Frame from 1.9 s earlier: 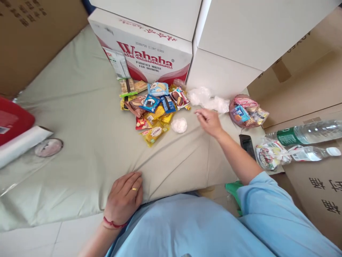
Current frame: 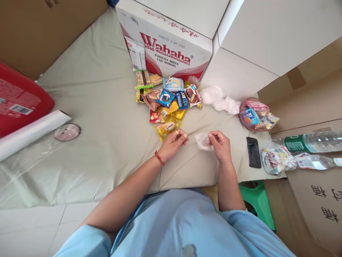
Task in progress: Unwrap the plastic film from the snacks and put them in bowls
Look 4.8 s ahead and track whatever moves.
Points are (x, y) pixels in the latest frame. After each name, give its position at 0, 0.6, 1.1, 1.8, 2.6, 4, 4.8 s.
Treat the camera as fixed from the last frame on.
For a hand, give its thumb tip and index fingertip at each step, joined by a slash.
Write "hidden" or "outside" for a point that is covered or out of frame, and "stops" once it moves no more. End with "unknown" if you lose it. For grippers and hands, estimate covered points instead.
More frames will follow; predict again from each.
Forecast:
clear plastic film sheet: (203, 141) (194, 143) (198, 145) (200, 141) (216, 144) (203, 137) (202, 149)
left hand: (189, 134)/(186, 139) (189, 135)/(184, 139) (196, 145)/(191, 137) (188, 133)/(183, 134) (192, 139)/(189, 139) (187, 136)/(185, 141) (194, 152)/(188, 149)
right hand: (209, 135)/(208, 137) (202, 141)/(201, 140) (211, 136)/(210, 138) (209, 136)/(210, 140) (223, 135)/(224, 138) (210, 147)/(215, 137) (216, 137)/(215, 142)

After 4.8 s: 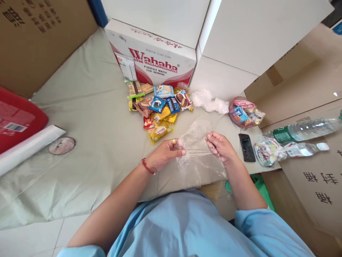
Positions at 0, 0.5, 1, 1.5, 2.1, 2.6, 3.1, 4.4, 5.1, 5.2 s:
clear plastic film sheet: (197, 148) (193, 163) (195, 151) (189, 148) (191, 151) (187, 150) (195, 148) (191, 153) (196, 151) (195, 153)
red and white chocolate pie packet: (183, 99) (183, 99) (183, 99) (183, 99) (183, 99) (183, 99) (183, 99) (191, 151) (195, 146) (195, 146)
left hand: (187, 151)/(182, 150) (165, 156)/(158, 150) (191, 135)/(185, 136) (174, 135)/(168, 140) (182, 149)/(176, 146) (170, 147)/(164, 151) (188, 152)/(188, 144) (179, 150)/(179, 136) (178, 175)/(184, 167) (177, 178)/(180, 172)
right hand: (207, 135)/(208, 140) (206, 135)/(205, 138) (204, 120)/(198, 114) (202, 169)/(198, 157) (210, 156)/(204, 152) (205, 158)/(201, 149) (209, 150)/(205, 141) (191, 157)/(188, 142) (211, 164)/(209, 154) (213, 170)/(210, 160)

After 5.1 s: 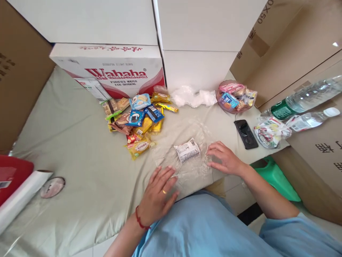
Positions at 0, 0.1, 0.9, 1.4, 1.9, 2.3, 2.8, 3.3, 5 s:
clear plastic film sheet: (188, 156) (189, 157) (184, 147) (188, 147) (183, 151) (187, 148) (193, 145) (174, 147) (239, 96)
red and white chocolate pie packet: (187, 150) (187, 150) (187, 150) (187, 148) (184, 150) (184, 150) (194, 145) (174, 147) (238, 96)
left hand: (175, 186)/(178, 176) (175, 188)/(177, 182) (147, 166)/(150, 158) (180, 159)/(186, 150) (150, 147)/(156, 144) (176, 154)/(173, 155) (188, 158)/(193, 155) (181, 164)/(187, 165) (165, 157)/(170, 159)
right hand: (207, 165)/(203, 155) (212, 170)/(207, 160) (193, 125)/(190, 120) (181, 135)/(176, 137) (190, 158)/(179, 160) (186, 161)/(179, 162) (205, 142)/(204, 137) (177, 142)/(176, 144) (242, 94)/(241, 93)

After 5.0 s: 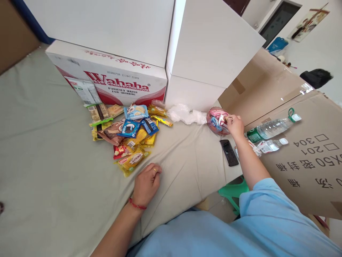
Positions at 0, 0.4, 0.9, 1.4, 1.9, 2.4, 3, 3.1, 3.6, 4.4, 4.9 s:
clear plastic film sheet: (198, 117) (198, 117) (200, 120) (163, 164) (169, 158) (166, 171) (160, 175) (163, 175) (177, 165) (171, 160) (182, 185)
left hand: (156, 173)/(161, 175) (155, 173)/(160, 175) (155, 172)/(160, 174) (159, 167)/(161, 166) (155, 164)/(156, 167) (147, 164)/(145, 164) (163, 170)/(160, 171) (160, 169)/(158, 170) (147, 163)/(144, 167) (163, 174)/(160, 168) (170, 206)/(156, 208)
right hand: (227, 119)/(226, 118) (220, 116)/(219, 115) (200, 125)/(199, 126) (167, 174)/(163, 173) (189, 153)/(184, 150) (178, 160)/(179, 160) (163, 176)/(163, 175) (169, 169)/(170, 169) (202, 149)/(204, 149) (171, 179)/(167, 179) (202, 166)/(197, 165)

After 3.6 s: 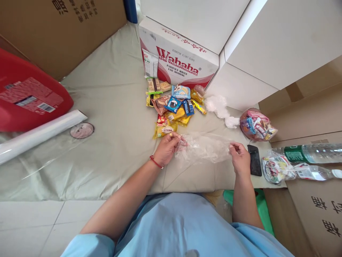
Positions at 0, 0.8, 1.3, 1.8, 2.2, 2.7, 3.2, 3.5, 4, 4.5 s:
clear plastic film sheet: (204, 148) (202, 142) (212, 163) (196, 159) (208, 156) stops
yellow snack packet: (184, 120) (184, 120) (184, 120) (184, 120) (184, 120) (184, 120) (185, 119) (210, 135) (206, 146) (206, 148)
left hand: (184, 135)/(178, 139) (194, 150)/(190, 145) (197, 176)/(182, 174) (166, 152)/(159, 147) (192, 154)/(198, 147) (190, 157)/(192, 145) stops
right hand: (231, 144)/(232, 145) (196, 158)/(192, 157) (236, 155)/(230, 153) (207, 123)/(204, 125) (215, 126)/(211, 118) (224, 154)/(220, 147) (187, 122)/(183, 122) (223, 142)/(218, 141) (208, 151)/(206, 141) (208, 156)/(207, 145)

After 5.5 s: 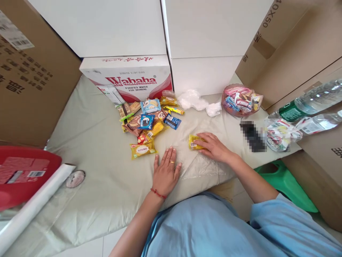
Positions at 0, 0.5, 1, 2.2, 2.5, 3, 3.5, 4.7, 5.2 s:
clear plastic film sheet: (199, 154) (198, 152) (199, 143) (197, 146) (198, 145) (200, 141) (197, 140) (255, 86) (252, 92)
yellow snack packet: (197, 142) (200, 143) (200, 143) (199, 143) (197, 143) (200, 140) (197, 140) (255, 86) (252, 92)
left hand: (179, 163)/(177, 149) (169, 173)/(173, 174) (171, 126)/(172, 123) (167, 129)/(170, 129) (182, 146)/(181, 145) (199, 148)/(203, 141) (201, 151)/(202, 145) unknown
right hand: (199, 150)/(192, 142) (224, 170)/(216, 169) (219, 130)/(217, 131) (199, 152)/(189, 150) (198, 152)/(189, 152) (212, 151)/(203, 149) (208, 136)/(206, 137) (258, 81)/(257, 80) (261, 84)/(259, 82)

